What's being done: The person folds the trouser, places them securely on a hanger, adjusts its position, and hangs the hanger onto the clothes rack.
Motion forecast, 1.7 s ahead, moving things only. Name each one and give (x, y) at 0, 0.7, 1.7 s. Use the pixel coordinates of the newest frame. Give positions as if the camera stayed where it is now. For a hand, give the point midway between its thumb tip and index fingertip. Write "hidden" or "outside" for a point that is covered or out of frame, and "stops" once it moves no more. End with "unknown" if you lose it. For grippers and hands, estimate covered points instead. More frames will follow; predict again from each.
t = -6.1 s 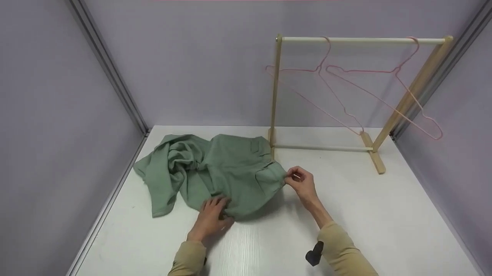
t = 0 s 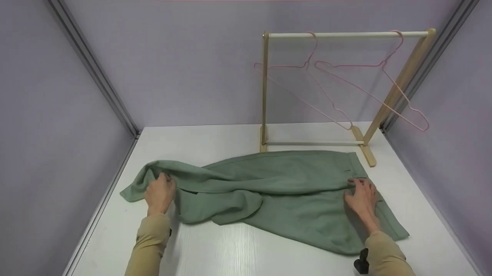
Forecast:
left hand: (169, 180) (181, 188) (160, 185)
right hand: (348, 186) (333, 193) (335, 191)

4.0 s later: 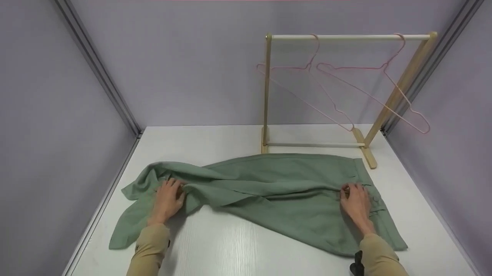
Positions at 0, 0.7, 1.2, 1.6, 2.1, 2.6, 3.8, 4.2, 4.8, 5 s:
left hand: (183, 189) (193, 193) (184, 196) (178, 194) (165, 199) (174, 217) (167, 210) unknown
right hand: (341, 191) (309, 214) (302, 227) (303, 231) (304, 234) (300, 232) (311, 207) stops

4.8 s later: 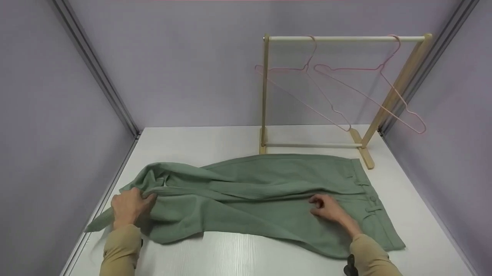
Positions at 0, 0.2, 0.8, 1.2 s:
left hand: (144, 200) (141, 195) (169, 190) (187, 189)
right hand: (310, 207) (309, 207) (316, 193) (315, 189)

